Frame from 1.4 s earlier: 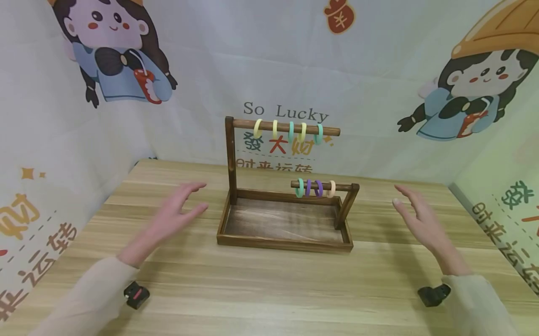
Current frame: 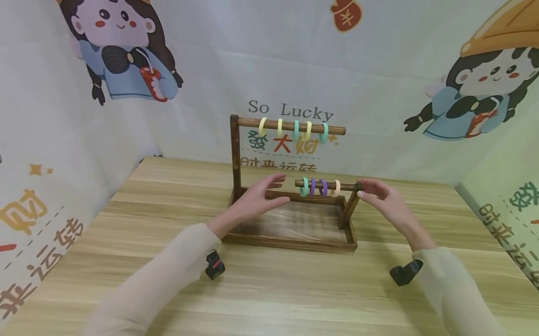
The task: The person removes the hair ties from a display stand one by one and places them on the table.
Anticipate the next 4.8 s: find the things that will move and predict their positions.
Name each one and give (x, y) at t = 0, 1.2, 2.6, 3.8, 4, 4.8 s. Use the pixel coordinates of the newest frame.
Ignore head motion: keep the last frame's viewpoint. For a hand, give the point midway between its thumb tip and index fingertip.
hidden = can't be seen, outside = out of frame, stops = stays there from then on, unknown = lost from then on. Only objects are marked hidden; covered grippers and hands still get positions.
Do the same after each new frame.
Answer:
mint green hair tie: (305, 187) (305, 185) (283, 185) (265, 208) (261, 212) (239, 230)
left hand: (281, 185) (299, 183) (280, 184) (263, 206) (260, 209) (241, 227)

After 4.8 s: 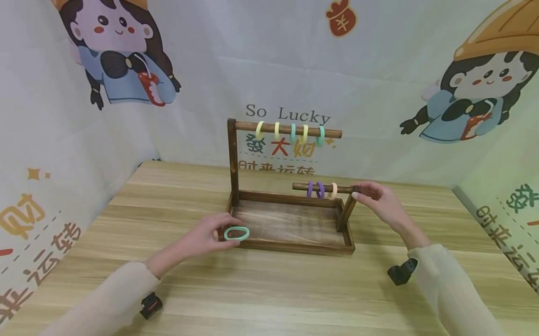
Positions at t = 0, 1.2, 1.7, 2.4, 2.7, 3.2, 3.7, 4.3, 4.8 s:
mint green hair tie: (237, 233) (200, 254) (185, 260) (170, 258) (165, 264) stops
left hand: (238, 230) (206, 249) (192, 255) (178, 254) (175, 255) (183, 247) (210, 239) (240, 236) (262, 223)

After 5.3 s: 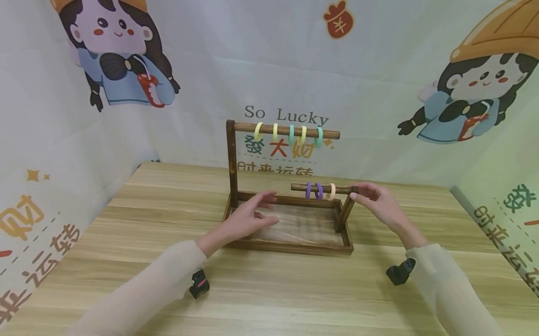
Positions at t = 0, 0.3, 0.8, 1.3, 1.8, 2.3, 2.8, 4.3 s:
purple hair tie: (308, 190) (308, 190) (308, 190) (308, 190) (308, 188) (307, 188) (300, 188) (269, 203)
left hand: (272, 202) (277, 196) (291, 188) (304, 186) (304, 187) (302, 187) (295, 187) (267, 202)

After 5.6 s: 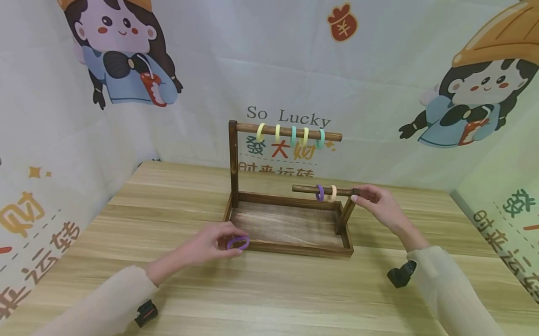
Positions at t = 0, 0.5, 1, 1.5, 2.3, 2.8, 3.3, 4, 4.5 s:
purple hair tie: (238, 244) (224, 259) (208, 265) (201, 266) (202, 269) (202, 269) (202, 269) (202, 269) hidden
left hand: (240, 240) (228, 253) (215, 260) (208, 262) (211, 256) (240, 246) (262, 228) (273, 205) (283, 193)

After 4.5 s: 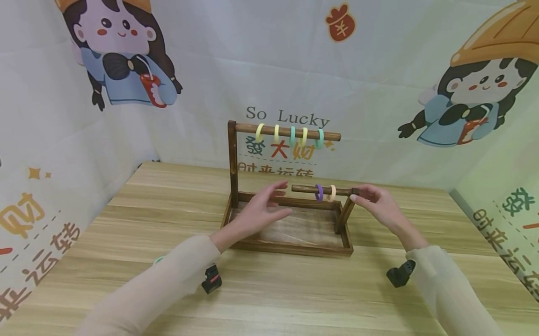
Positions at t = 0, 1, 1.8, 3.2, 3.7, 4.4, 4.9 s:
purple hair tie: (319, 192) (319, 192) (320, 192) (309, 190) (296, 188) (275, 194) (268, 209)
left hand: (282, 193) (306, 188) (313, 188) (303, 189) (292, 187) (272, 195) (267, 207)

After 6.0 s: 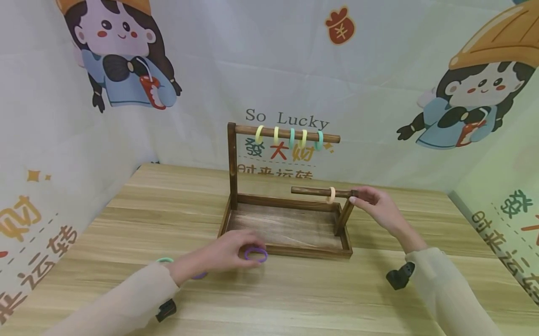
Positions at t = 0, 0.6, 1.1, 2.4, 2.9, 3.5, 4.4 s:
purple hair tie: (256, 255) (242, 271) (235, 272) stops
left hand: (258, 250) (246, 266) (238, 267) (256, 254) (276, 235) (296, 206) (313, 187)

